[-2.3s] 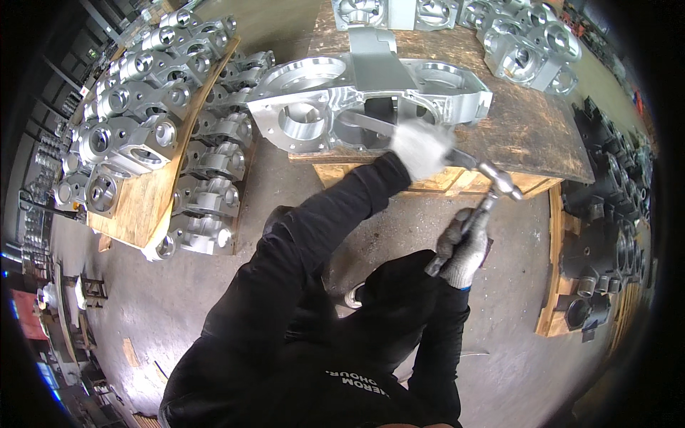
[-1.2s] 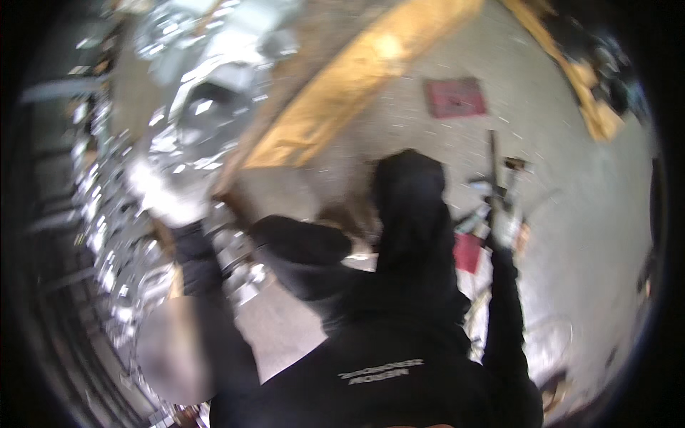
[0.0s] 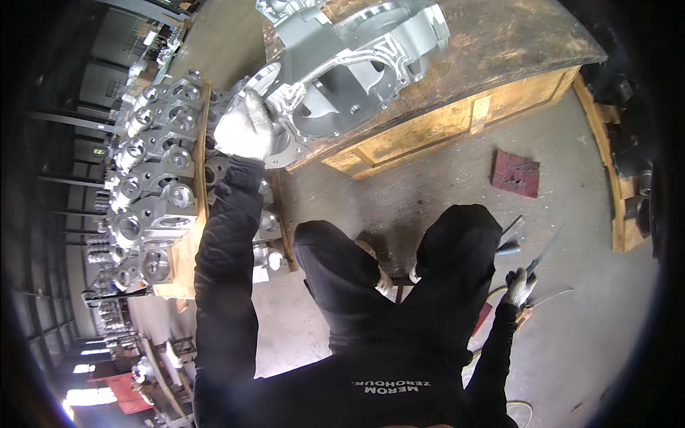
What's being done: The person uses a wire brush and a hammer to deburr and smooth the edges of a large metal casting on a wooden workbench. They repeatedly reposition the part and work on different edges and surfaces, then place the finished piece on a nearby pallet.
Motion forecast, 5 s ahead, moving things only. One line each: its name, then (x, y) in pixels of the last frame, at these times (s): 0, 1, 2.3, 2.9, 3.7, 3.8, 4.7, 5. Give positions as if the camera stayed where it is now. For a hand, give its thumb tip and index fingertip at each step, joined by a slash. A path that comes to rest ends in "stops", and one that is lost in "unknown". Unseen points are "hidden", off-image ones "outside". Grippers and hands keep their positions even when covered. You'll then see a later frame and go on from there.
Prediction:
flat metal file with green handle: (538, 258) (364, 158) (361, 160) (331, 121) (333, 119) (322, 117) (358, 97) (375, 124)
large silver metal casting: (332, 80) (307, 95) (307, 95) (341, 73) (341, 79) (340, 78) (330, 88) (325, 98)
left hand: (252, 95)/(257, 104) (155, 237)/(39, 161) unknown
right hand: (520, 269)/(525, 268) (385, 196)/(385, 174) (385, 208)/(386, 191) (331, 134)/(332, 123) (323, 143)/(323, 132) (325, 129)/(323, 119) (380, 119)/(367, 104) (416, 169)/(403, 136)

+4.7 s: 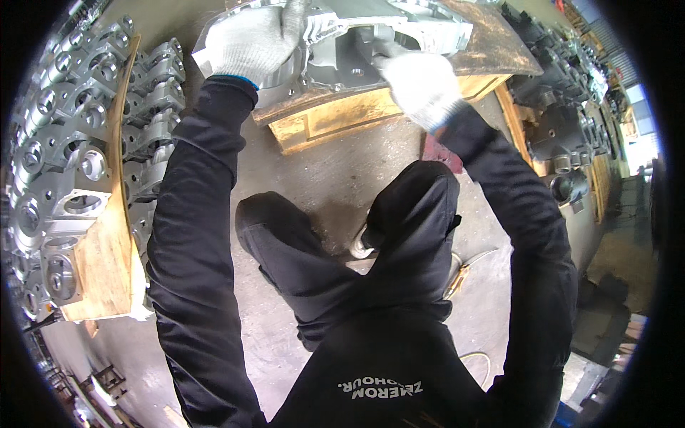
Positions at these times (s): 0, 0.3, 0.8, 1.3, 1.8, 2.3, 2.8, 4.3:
flat metal file with green handle: (375, 51) (396, 78) (440, 83) (433, 77) (395, 42) (395, 45) (401, 60) (398, 52)
large silver metal casting: (337, 37) (335, 45) (344, 53) (343, 49) (339, 47) (337, 35) (330, 28) (331, 21)
left hand: (297, 7)/(275, 32) (313, 13)/(282, 22) (328, 22)/(284, 24) (333, 22)/(285, 20) (325, 25)/(297, 20) (335, 26)/(305, 18) (337, 29)/(303, 24) (335, 28)/(294, 34)
right hand: (393, 76)/(381, 61) (433, 123)/(425, 93) (458, 123)/(461, 107) (451, 114)/(447, 102) (396, 69)/(393, 64) (395, 66)/(391, 57) (398, 76)/(397, 62) (397, 80)/(397, 65)

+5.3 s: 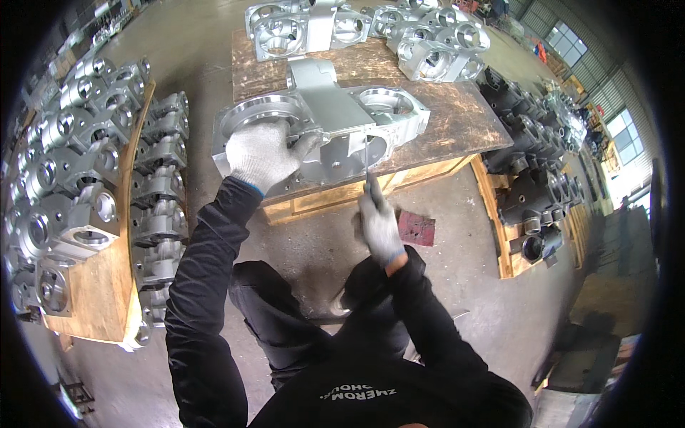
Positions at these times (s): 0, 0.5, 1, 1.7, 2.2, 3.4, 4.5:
flat metal file with green handle: (367, 166) (380, 173) (380, 167) (372, 163) (370, 150) (361, 148) (368, 151)
large silver metal casting: (323, 131) (326, 132) (326, 132) (326, 132) (321, 145) (332, 149) (334, 154)
left hand: (312, 139)/(284, 135) (381, 196)/(375, 171) (391, 173)/(382, 159) (352, 150)/(325, 126) (314, 134)/(293, 128) (309, 130)/(292, 127) (310, 130)/(289, 113)
right hand: (366, 190)/(367, 175) (384, 197)/(384, 200) (390, 180)/(385, 177) (391, 170)/(390, 173) (381, 162)/(376, 171) (367, 154)/(367, 155) (379, 160)/(385, 169)

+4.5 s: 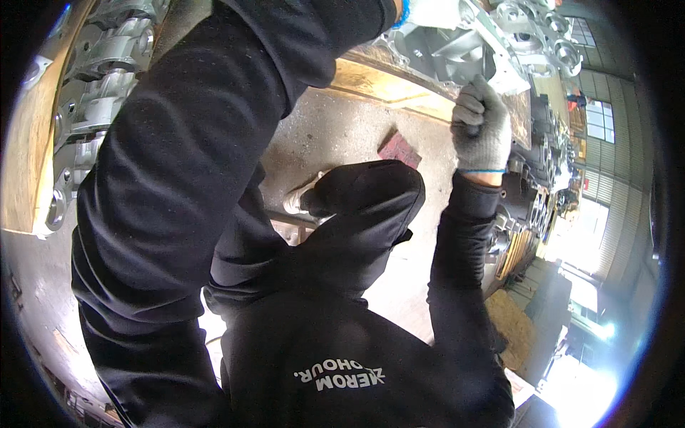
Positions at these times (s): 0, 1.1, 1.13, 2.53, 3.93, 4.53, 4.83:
flat metal file with green handle: (482, 71) (484, 75) (482, 85) (493, 113) (471, 78) (455, 87) (450, 88)
large silver metal casting: (444, 43) (459, 42) (458, 45) (448, 43) (432, 41) (434, 20) (434, 13)
left hand: outside (455, 4)/outside (456, 1)/outside (456, 1)/outside (446, 2)/outside (447, 10)/outside (430, 8)/outside
right hand: (487, 88)/(487, 102) (482, 94)/(477, 107) (488, 95)/(484, 110) (500, 142)/(491, 142) (469, 91)/(466, 75) (453, 101)/(449, 88) (447, 107)/(441, 94)

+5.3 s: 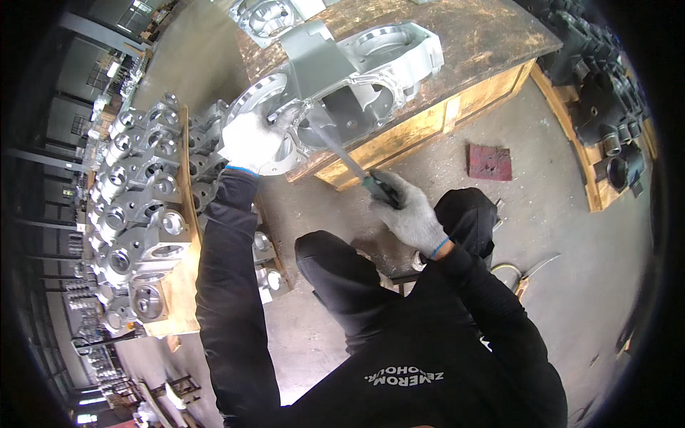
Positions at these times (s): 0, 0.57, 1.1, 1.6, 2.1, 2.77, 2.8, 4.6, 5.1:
flat metal file with green handle: (351, 163) (313, 142) (312, 131) (323, 136) (330, 140) (324, 133) (333, 136) (318, 138) (321, 118)
left hand: (295, 109)/(278, 94) (271, 113)/(258, 111) (278, 116)/(263, 111) (298, 108)/(283, 89) (299, 108)/(277, 94) (297, 112)/(275, 94) (297, 112)/(275, 93) (276, 116)/(261, 113) (272, 116)/(262, 112)
right hand: (379, 199)/(376, 170) (320, 154)/(312, 151) (321, 141)/(314, 146) (341, 154)/(333, 146) (353, 162)/(352, 158) (345, 145)/(340, 139) (348, 146)/(345, 143) (327, 151)/(317, 156) (336, 137)/(332, 134)

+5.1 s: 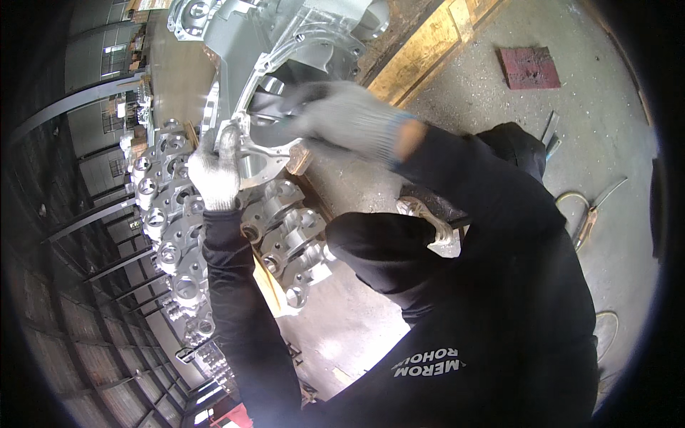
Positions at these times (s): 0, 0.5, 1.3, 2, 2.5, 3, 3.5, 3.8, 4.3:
flat metal file with green handle: (270, 117) (258, 116) (302, 123) (276, 121) (295, 122) (311, 123) (298, 122) (299, 117) (305, 126)
large silver metal casting: (280, 75) (278, 77) (258, 113) stops
left hand: (233, 129)/(227, 125) (230, 129)/(226, 126) (299, 119)/(329, 118) (292, 114)/(327, 101) (300, 117)/(333, 111) (314, 120)/(349, 123) (307, 118)/(351, 116) (319, 120)/(355, 125) (207, 138)/(209, 134)
right hand: (299, 130)/(292, 127) (289, 123)/(289, 119) (317, 123)/(320, 134) (300, 128)/(310, 129) (318, 123)/(320, 124) (332, 121)/(330, 127) (323, 130)/(325, 136) (326, 129)/(329, 126) (336, 136)/(324, 117)

